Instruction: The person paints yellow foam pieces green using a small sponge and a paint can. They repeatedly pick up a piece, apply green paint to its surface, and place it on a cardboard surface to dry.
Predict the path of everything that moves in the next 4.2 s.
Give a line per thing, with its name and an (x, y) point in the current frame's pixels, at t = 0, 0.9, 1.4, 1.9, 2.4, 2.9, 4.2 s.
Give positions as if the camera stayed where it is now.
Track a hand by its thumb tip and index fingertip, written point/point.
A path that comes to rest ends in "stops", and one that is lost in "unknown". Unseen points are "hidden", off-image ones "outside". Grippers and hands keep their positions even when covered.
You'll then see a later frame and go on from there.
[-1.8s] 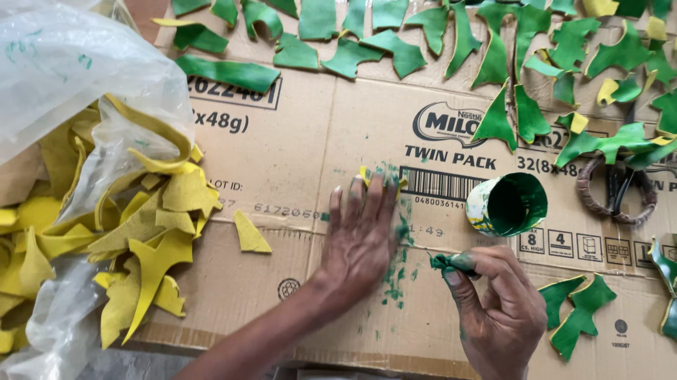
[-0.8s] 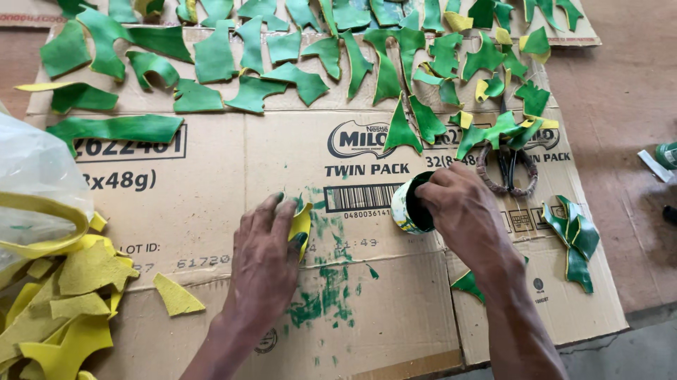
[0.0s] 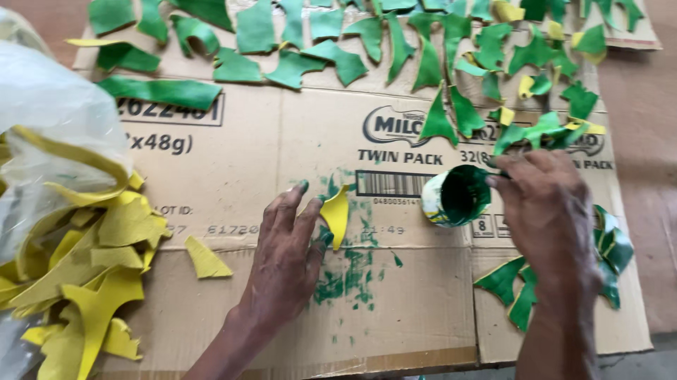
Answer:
small green paint-soaked sponge: (492, 164) (331, 214) (328, 212) (309, 217) (323, 233) (332, 218) (335, 218)
three-pointed foam piece: (336, 213) (324, 215) stops
left hand: (315, 249)/(315, 202) (319, 270)/(327, 250) (306, 274)/(318, 251) (306, 278)/(316, 262) (312, 266)/(312, 255) (302, 224)/(304, 206) (299, 233)/(287, 185)
right hand: (496, 181)/(497, 160) (337, 216)/(339, 205) (335, 218)/(333, 208) (322, 219)/(312, 213) (334, 233)/(328, 222) (342, 218)/(336, 212) (337, 225)/(337, 214)

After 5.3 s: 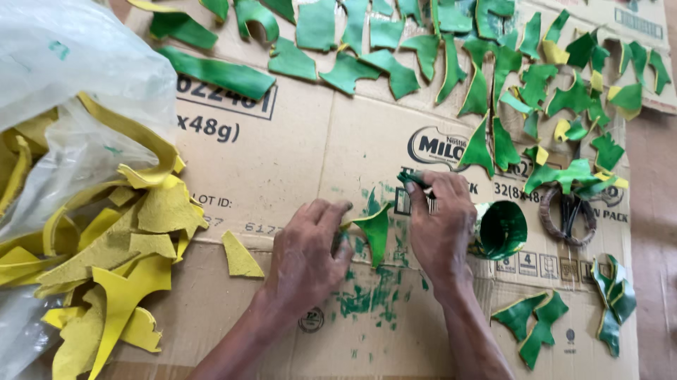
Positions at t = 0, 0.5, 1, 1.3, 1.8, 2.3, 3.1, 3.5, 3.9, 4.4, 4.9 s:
small green paint-soaked sponge: (410, 178) (416, 178) (364, 220) (376, 307) (404, 279) (435, 273) (397, 267) (427, 261) (446, 270) (458, 273) (452, 275)
three-pointed foam piece: (373, 228) (373, 228) (369, 235) (371, 226) (405, 195) (444, 124) (444, 117) stops
small triangular foam piece: (240, 258) (240, 258) (240, 258) (240, 258) (240, 258) (240, 258) (248, 252) (355, 229) (365, 219) (401, 189) (373, 233)
left hand: (345, 237)/(345, 201) (350, 231)/(352, 213) (346, 234)/(341, 199) (348, 236)/(350, 213) (379, 190)/(394, 180) (434, 123)/(447, 99) (268, 267)/(226, 235) (352, 248)/(357, 230) (381, 274)/(378, 217) (400, 184)/(423, 159) (397, 214)/(386, 204)
right hand: (408, 184)/(415, 177) (412, 187)/(416, 179) (371, 226)/(367, 218) (383, 309)/(384, 296) (405, 288)/(416, 275) (435, 279)/(450, 271) (401, 279)/(405, 258) (430, 270)/(436, 253) (447, 281)/(453, 265) (459, 285)/(464, 271) (452, 286)/(458, 272)

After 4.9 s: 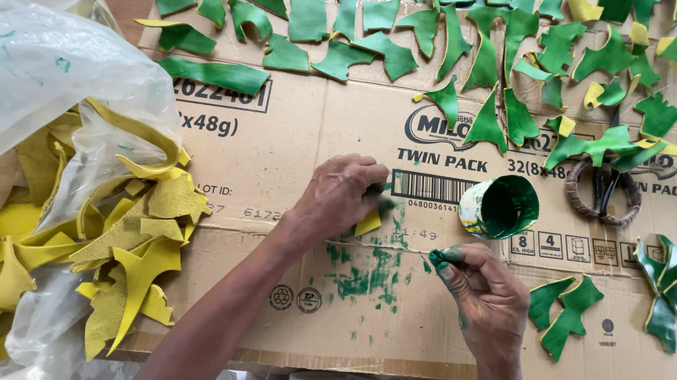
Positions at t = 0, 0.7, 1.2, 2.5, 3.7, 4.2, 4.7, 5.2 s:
small green paint-soaked sponge: (443, 259) (370, 205) (373, 173) (351, 216) (390, 211) (406, 248) (407, 254) (343, 263)
small triangular foam piece: (368, 221) (367, 199) (360, 199) (359, 201) (369, 182) (409, 90) (407, 87) (405, 84)
left hand: (385, 199)/(374, 190) (349, 229)/(349, 222) (333, 244)/(337, 228) (331, 248)/(335, 226) (342, 214)/(352, 187) (389, 90)/(395, 86) (415, 92)/(427, 68) (253, 223)/(248, 192)
right hand: (443, 270)/(449, 255) (373, 217)/(370, 205) (378, 182)/(376, 174) (359, 218)/(356, 207) (389, 218)/(396, 210) (406, 255)/(414, 245) (407, 260)/(419, 250) (344, 264)/(348, 253)

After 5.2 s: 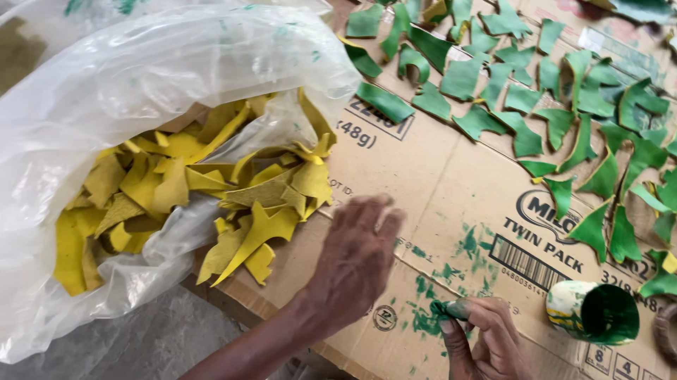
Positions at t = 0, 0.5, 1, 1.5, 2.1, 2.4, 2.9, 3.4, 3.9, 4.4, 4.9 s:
small green paint-soaked sponge: (445, 310) (394, 294) (429, 301) (490, 331) (535, 341) (534, 339) (537, 312) (522, 292) (523, 294) (568, 324) (580, 347)
jagged star-like foam piece: hidden (329, 182) (377, 223) (442, 240) (469, 277) (478, 286) (484, 289) (492, 283) (488, 287) hidden hidden
bunch of yellow foam scraps: (264, 201) (272, 204) (286, 229) (312, 227) stops
left hand: (385, 237)/(397, 210) (332, 221)/(316, 163) (371, 247)/(378, 201) (417, 252)/(432, 243) (441, 289)/(454, 278) (442, 284)/(472, 276) (451, 284)/(472, 280) (463, 302)/(475, 298) (453, 343)/(469, 293) (525, 308)/(538, 258) (534, 269)/(530, 224)
right hand: (444, 312)/(456, 303) (393, 299)/(403, 290) (428, 309)/(438, 298) (490, 335)/(504, 327) (531, 346)/(552, 341) (529, 345)/(551, 340) (542, 313)/(545, 300) (529, 296)/(529, 284) (527, 297)/(527, 287) (576, 332)/(579, 319) (587, 357)/(591, 343)

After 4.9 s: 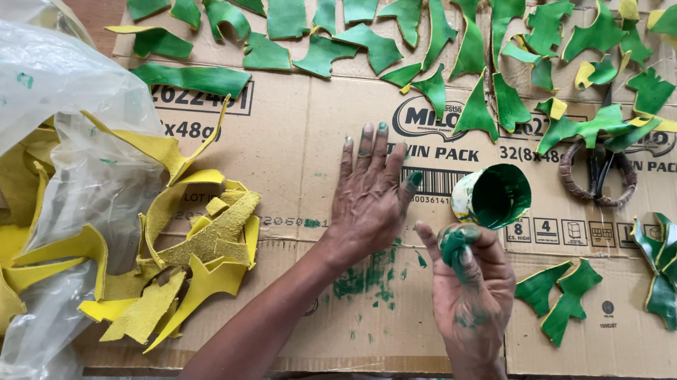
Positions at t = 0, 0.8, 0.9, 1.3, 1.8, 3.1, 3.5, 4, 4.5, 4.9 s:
small green paint-soaked sponge: (456, 246) (415, 259) (416, 258) (414, 266) (442, 272) (412, 203) (410, 205) (524, 202) (508, 201) (526, 196)
jagged star-like foam piece: hidden (379, 225) (378, 223) (383, 223) (384, 216) (379, 204) (380, 212) stops
left hand: (416, 181)/(397, 138) (401, 147)/(388, 99) (390, 141)/(394, 99) (391, 178)/(400, 168) (382, 254)/(382, 197) (373, 242)/(379, 215) (371, 245)/(371, 234) (370, 265)/(385, 215) (377, 272)/(382, 216) (375, 270)/(380, 218)
right hand: (464, 253)/(464, 237) (421, 260)/(421, 246) (422, 262)/(421, 248) (417, 271)/(415, 255) (448, 279)/(445, 262) (417, 206)/(418, 193) (416, 208)/(417, 196) (536, 209)/(540, 191) (512, 200)/(508, 192) (533, 201)/(534, 184)

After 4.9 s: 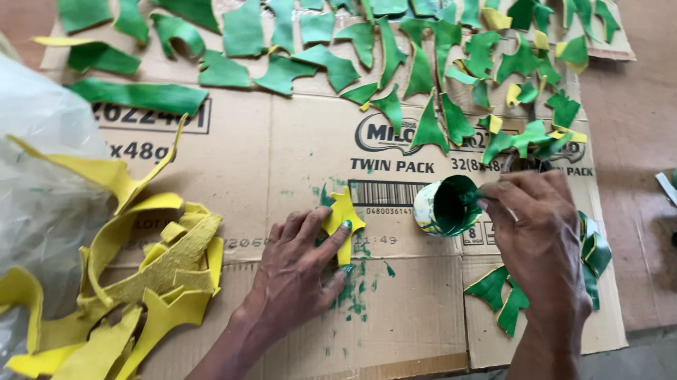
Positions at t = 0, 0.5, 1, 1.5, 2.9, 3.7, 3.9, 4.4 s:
small green paint-soaked sponge: (473, 198) (372, 225) (344, 218) (346, 215) (333, 201) (326, 230) (321, 241) (335, 246)
jagged star-like foam piece: (342, 222) (343, 222) (336, 226) (336, 226) (329, 233) (332, 231) (334, 223) (343, 228)
left hand: (340, 278)/(343, 226) (335, 268)/(333, 231) (331, 269)/(323, 233) (330, 271)/(323, 234) (330, 272)/(312, 223) (331, 275)/(301, 222) (328, 273)/(300, 220) (304, 246)/(337, 204)
right hand: (479, 203)/(479, 188) (380, 232)/(381, 220) (353, 226)/(349, 215) (352, 222)/(353, 214) (338, 206)/(339, 198) (333, 231)/(328, 224) (333, 239)/(327, 228) (352, 249)/(339, 237)

